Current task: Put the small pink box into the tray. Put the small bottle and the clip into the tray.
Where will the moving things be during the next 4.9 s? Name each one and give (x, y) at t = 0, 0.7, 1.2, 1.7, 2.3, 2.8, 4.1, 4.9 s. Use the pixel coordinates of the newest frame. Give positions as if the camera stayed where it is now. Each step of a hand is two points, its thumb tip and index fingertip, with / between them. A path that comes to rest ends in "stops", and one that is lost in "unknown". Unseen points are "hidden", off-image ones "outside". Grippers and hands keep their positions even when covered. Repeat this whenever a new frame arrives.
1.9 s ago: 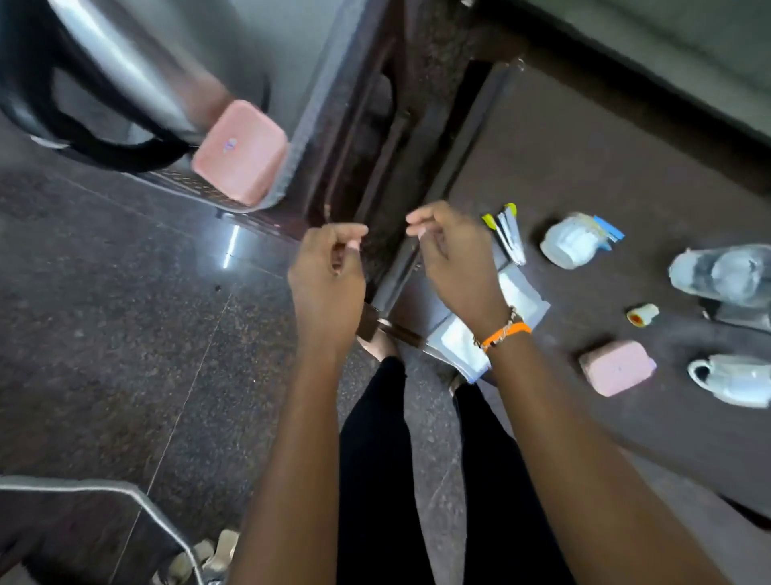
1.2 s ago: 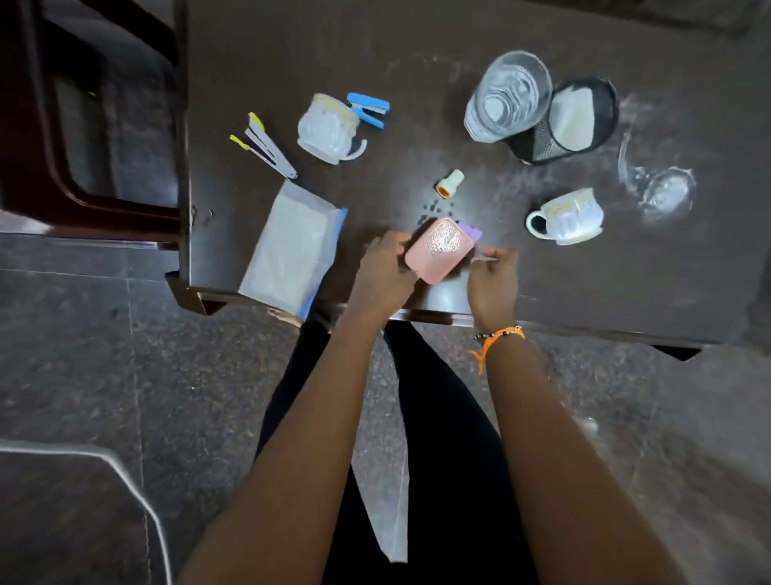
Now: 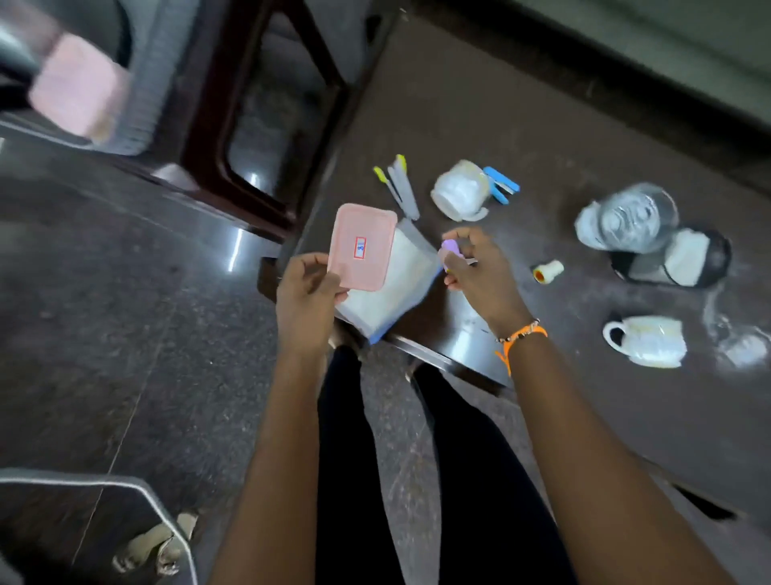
small pink box: (361, 247) outside outside outside outside outside stops
small purple bottle with yellow end: (451, 250) (93, 71) outside outside outside outside hidden hidden
small cream bottle with orange end: (548, 271) (548, 271) (548, 271) (548, 271) (548, 271) (548, 271) (548, 271) (451, 226)
left hand: (335, 269)/(331, 262) outside outside outside outside outside (440, 255)/(464, 229) (462, 237)/(476, 232)
right hand: (445, 250)/(443, 238) (11, 79)/(7, 29) outside outside outside outside (520, 279)/(505, 266) (525, 240)/(511, 227)

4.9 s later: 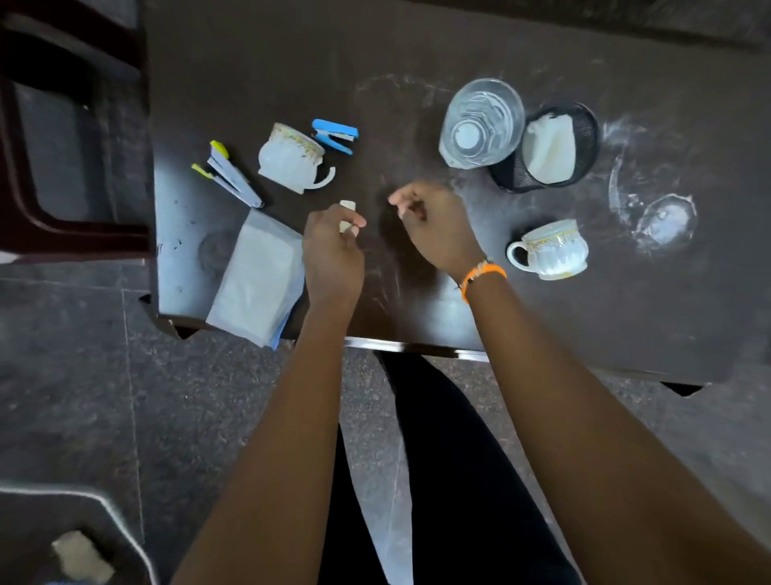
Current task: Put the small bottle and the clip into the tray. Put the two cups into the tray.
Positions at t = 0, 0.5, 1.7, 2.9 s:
small cream bottle with orange end: (347, 215) (247, 236) hidden outside
small blue stapler-like clip: (335, 134) (313, 150) outside outside
left hand: (340, 231)/(355, 220) (254, 246)/(267, 240) outside (130, 223)/(147, 200)
right hand: (411, 211)/(393, 201) (337, 164)/(333, 139) outside (224, 221)/(216, 220)

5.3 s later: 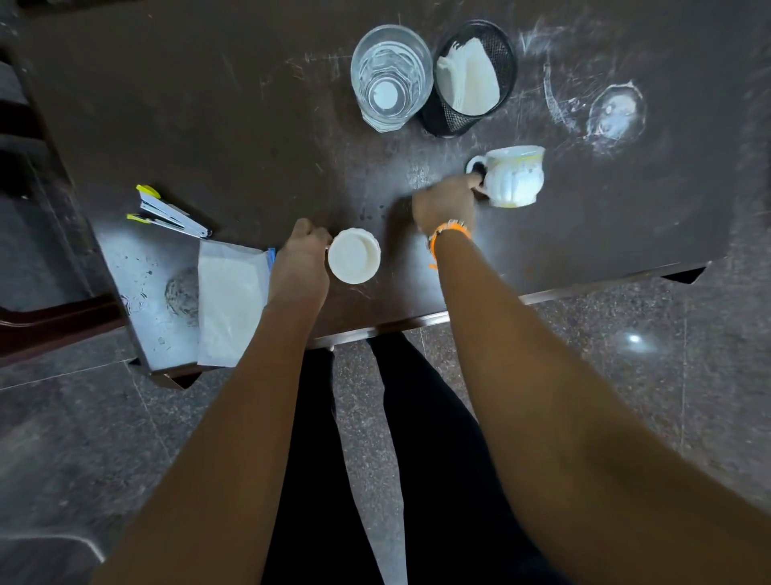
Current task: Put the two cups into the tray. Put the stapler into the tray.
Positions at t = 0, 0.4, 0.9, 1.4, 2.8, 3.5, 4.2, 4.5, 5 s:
white cup with gold trim: (354, 256) (358, 254) (313, 258) outside outside outside stops
white cup with gold trim: (512, 176) (484, 159) (396, 226) (184, 189) outside outside outside stops
white stapler with yellow tips: (169, 213) (169, 213) (169, 213) (169, 213) hidden hidden hidden hidden (196, 202)
left hand: (319, 256)/(323, 237) (323, 261)/(325, 256) (333, 277)/(329, 278) (100, 334)/(77, 345) outside outside outside outside (73, 325)/(91, 308)
right hand: (432, 202)/(464, 186) (440, 201)/(469, 180) (416, 222)/(419, 224) (160, 232)/(197, 258) outside outside outside outside (138, 246)/(148, 220)

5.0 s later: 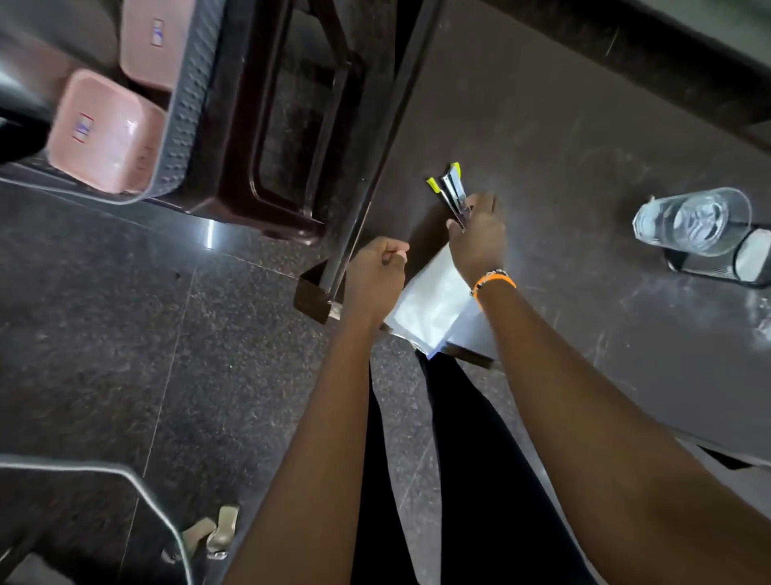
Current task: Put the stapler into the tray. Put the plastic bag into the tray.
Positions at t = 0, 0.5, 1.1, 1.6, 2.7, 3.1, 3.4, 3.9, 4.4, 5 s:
white stapler with yellow tips: (452, 197) (485, 188) outside outside hidden hidden hidden hidden hidden outside
plastic zip bag with white contents: (434, 302) (434, 302) (434, 302) (434, 302) (444, 280) (451, 285) (415, 236) outside outside outside
left hand: (399, 257)/(411, 251) (425, 240)/(438, 228) (177, 71)/(180, 40) (154, 50)/(160, 13) (408, 297)/(403, 268) (457, 311)/(431, 291) (434, 279)/(405, 245) (217, 112)/(200, 65) (173, 40)/outside (183, 95)/(139, 7)
right hand: (453, 222)/(467, 207) (471, 210)/(482, 224) outside outside (464, 300)/(478, 292) (464, 301)/(470, 279) (448, 286)/(449, 267) outside outside outside

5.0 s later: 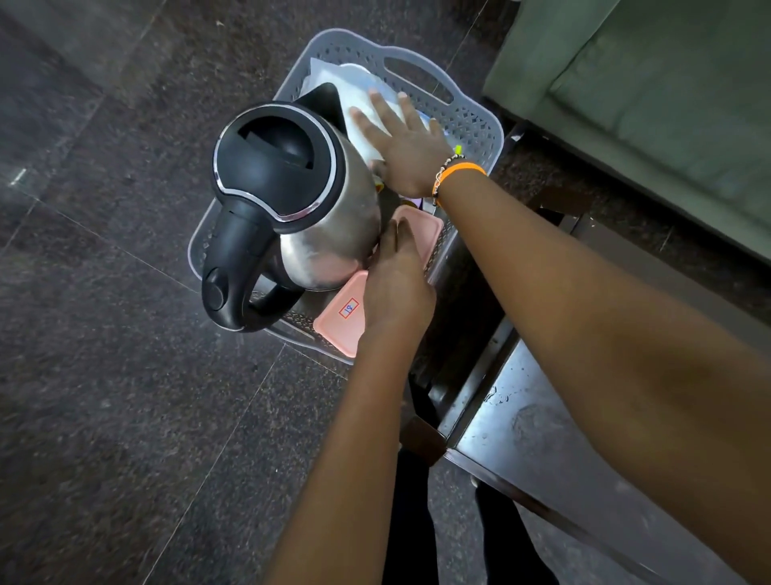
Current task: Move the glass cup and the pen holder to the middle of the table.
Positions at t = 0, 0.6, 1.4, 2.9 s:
plastic zip bag with white contents: (373, 115) (344, 124) hidden hidden
clear drinking glass: outside outside outside (745, 460)
left hand: (410, 278)/(395, 215) (483, 315)/(498, 293) outside (765, 504)/(770, 436)
right hand: (375, 158)/(358, 108) (544, 278)/(522, 267) outside outside

